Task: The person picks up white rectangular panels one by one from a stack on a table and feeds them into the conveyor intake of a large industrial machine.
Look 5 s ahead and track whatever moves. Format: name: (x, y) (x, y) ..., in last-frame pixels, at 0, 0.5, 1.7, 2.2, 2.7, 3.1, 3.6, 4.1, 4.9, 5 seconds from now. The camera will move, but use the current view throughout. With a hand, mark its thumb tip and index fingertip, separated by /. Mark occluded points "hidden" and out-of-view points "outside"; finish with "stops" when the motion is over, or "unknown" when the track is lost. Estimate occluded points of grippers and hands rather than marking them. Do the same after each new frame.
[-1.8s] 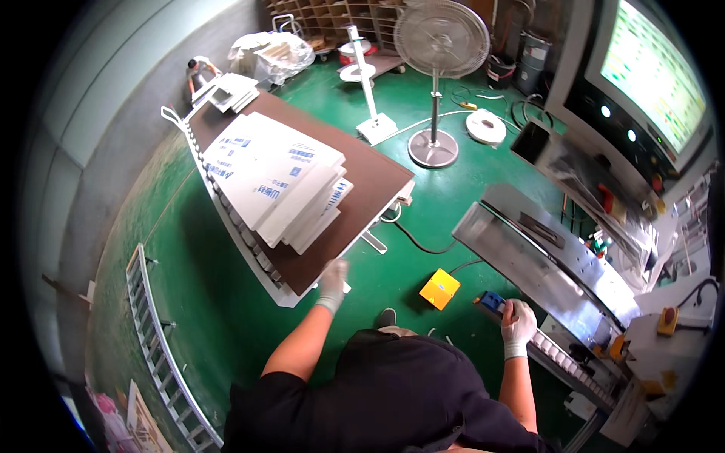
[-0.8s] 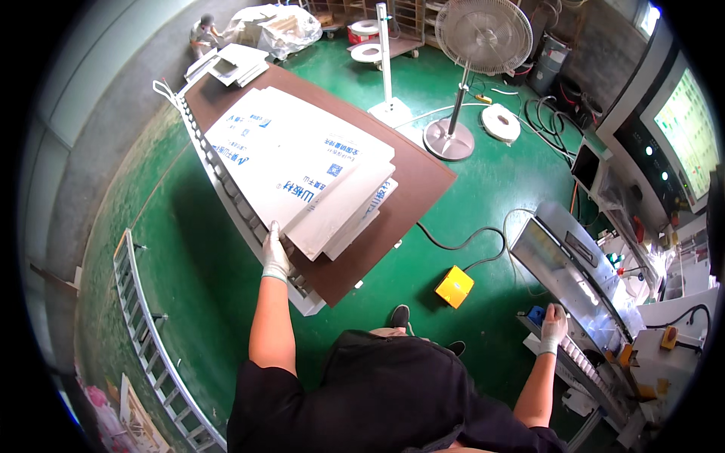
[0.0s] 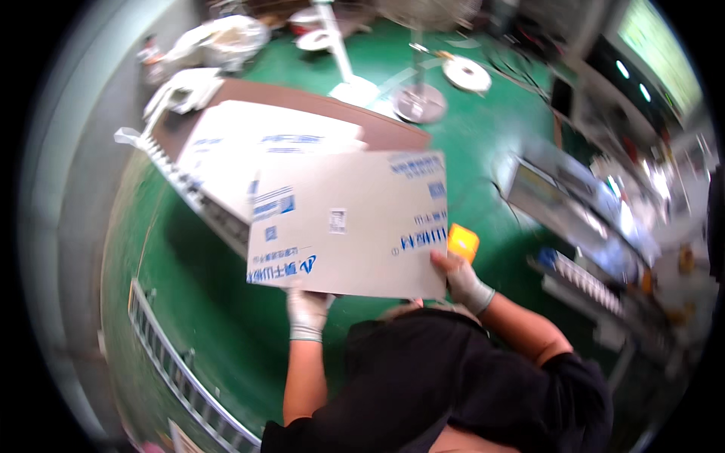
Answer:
white panel with blue print: (349, 223) (445, 229) (599, 254) (639, 275) (639, 283) (656, 296) (678, 340) (678, 340) hidden hidden
long white panel with blue print: (266, 138) (266, 138) (266, 138) (266, 138) (266, 138) (266, 138) (266, 138) (266, 138) (217, 160) (212, 161)
left hand: (296, 276)/(313, 266) (288, 252)/(301, 248) (494, 197)/(485, 186) (556, 209)/(571, 191) (588, 221)/(599, 202) (586, 223)/(597, 206) (583, 210)/(587, 197) (417, 222)/(415, 220) (249, 235)/(260, 240) (250, 235)/(261, 241)
right hand: (432, 252)/(418, 251) (507, 285)/(506, 282) (528, 275)/(510, 267) (584, 311)/(575, 292) (613, 337)/(609, 318) (613, 335)/(607, 329) (612, 312)/(611, 306) (531, 245)/(537, 250) (559, 232)/(559, 236) (526, 214)/(524, 216)

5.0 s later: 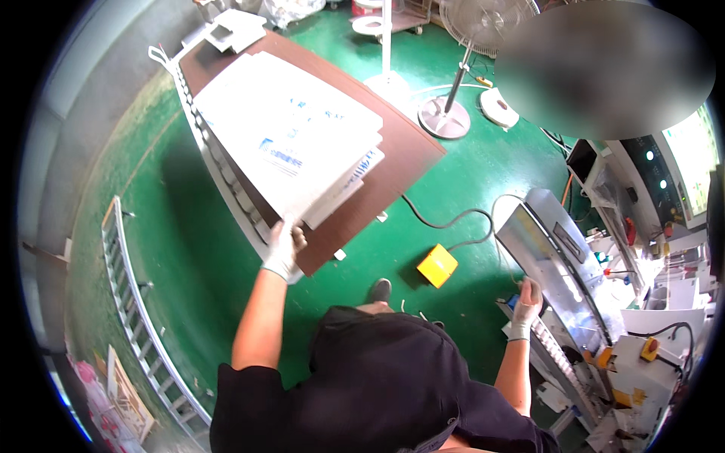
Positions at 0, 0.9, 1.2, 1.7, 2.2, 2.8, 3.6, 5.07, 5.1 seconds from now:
long white panel with blue print: (290, 136) (408, 233) (455, 260) (390, 211) (394, 227) (385, 201) (443, 266) (555, 449) (555, 449)
left hand: (287, 213)/(295, 222) (268, 206)/(287, 203) (309, 215)/(319, 213) (302, 189)/(313, 187) (303, 177)/(317, 186) (288, 176)/(306, 196) (389, 164)/(428, 144) (452, 159)/(473, 146) (447, 158)/(467, 146)
right hand: (526, 281)/(523, 282) (497, 309)/(489, 305) (513, 337)/(505, 338) (507, 362)/(511, 360) (453, 352)/(465, 348) (463, 375)/(479, 370) (394, 305)/(415, 303) (494, 305)/(502, 313) (487, 290)/(494, 297)

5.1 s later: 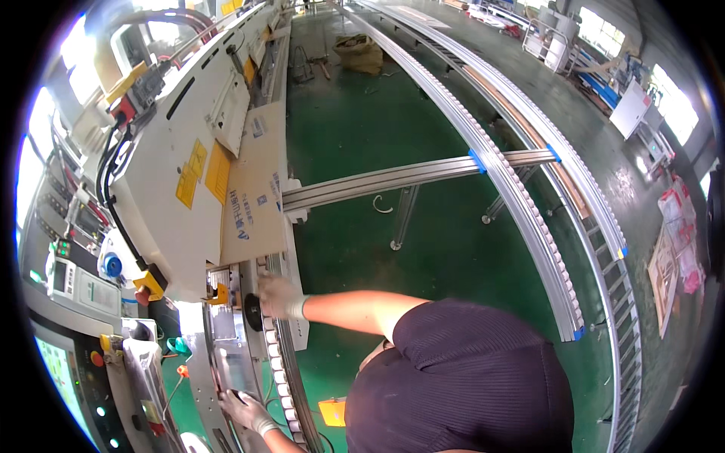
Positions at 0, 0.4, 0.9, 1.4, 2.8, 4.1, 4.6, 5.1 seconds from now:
left hand: (241, 394)/(224, 390) outside outside outside unknown
right hand: (262, 307)/(262, 299) (294, 415)/(303, 406) outside/(313, 443) outside/(312, 448) outside outside outside outside

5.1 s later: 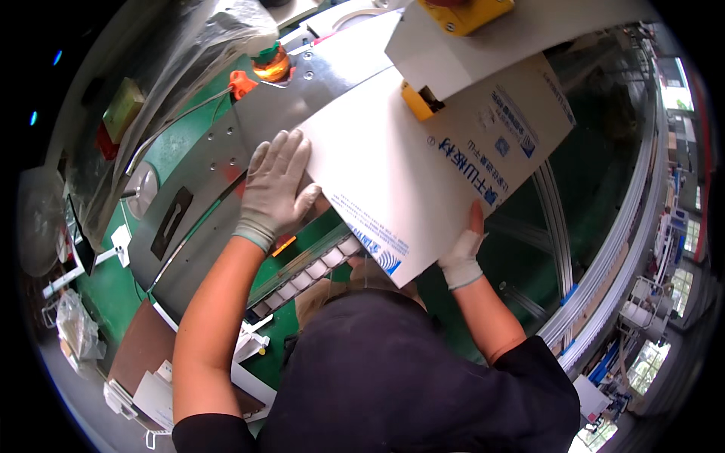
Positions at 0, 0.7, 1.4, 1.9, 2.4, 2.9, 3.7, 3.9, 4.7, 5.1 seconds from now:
white panel with blue print: (436, 159) (517, 111) hidden hidden hidden hidden hidden hidden hidden hidden
white panel with blue print: (156, 399) (156, 399) (156, 399) (155, 407) (165, 411) (189, 405) (201, 387) (202, 374) (197, 386) (217, 429)
left hand: (314, 184)/(303, 140) (313, 167)/(304, 131) (212, 434)/(214, 433) (196, 436)/(201, 433) (213, 442)/(226, 437) outside/(210, 440) (183, 439)/(186, 427) (172, 422)/(178, 410) (164, 422)/(171, 409) (185, 416)/(199, 401)
right hand: (478, 200)/(446, 185) (510, 161)/(498, 152) (249, 297)/(239, 286) (245, 259)/(248, 250) (222, 380)/(219, 373) (229, 387)/(231, 381) (340, 365)/(327, 341) (260, 395)/(254, 379) (230, 431)/(223, 404) (330, 391)/(310, 361)

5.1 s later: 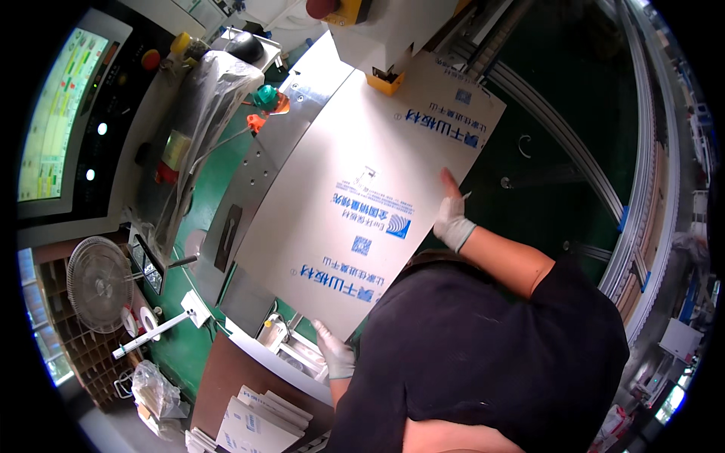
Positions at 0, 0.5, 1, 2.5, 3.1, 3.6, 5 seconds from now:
white panel with blue print: (368, 190) (391, 138) (388, 58) (526, 1) (526, 1) hidden hidden
long white panel with blue print: (252, 430) (252, 430) (252, 430) (252, 430) (252, 430) outside outside
left hand: (311, 321)/(325, 307) (308, 215)/(294, 197) (352, 153)/(329, 125) (283, 434)/(286, 437) (277, 445)/(289, 444) (281, 449)/(289, 445) (300, 451)/(302, 438)
right hand: (445, 170)/(422, 169) (442, 163)/(410, 165) (462, 146)/(438, 146) (326, 266)/(322, 260) (291, 279)/(303, 272) (288, 270)/(295, 262) (300, 435)/(309, 427)

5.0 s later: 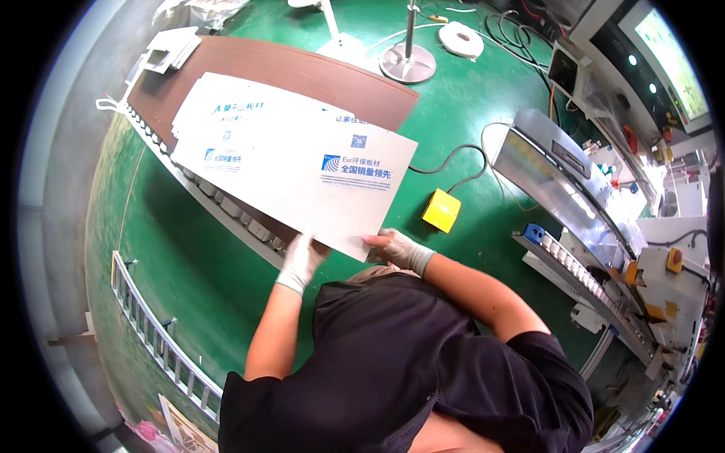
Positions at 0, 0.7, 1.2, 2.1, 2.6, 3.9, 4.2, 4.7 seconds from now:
long white panel with blue print: (300, 176) (409, 197) (491, 209) (568, 247) (601, 265) (621, 303) (632, 313) hidden
left hand: (310, 226)/(322, 222) (254, 203)/(270, 198) (319, 189)/(337, 188) (464, 228)/(467, 232) (566, 235)/(561, 229) (586, 227)/(596, 220) (584, 214)/(591, 205) (441, 241)/(441, 229)
right hand: (363, 236)/(358, 236) (523, 262)/(511, 265) (567, 292)/(561, 288) (573, 288)/(567, 276) (598, 315)/(596, 305) (600, 324)/(596, 309) (588, 299)/(587, 297) (558, 254)/(560, 248)

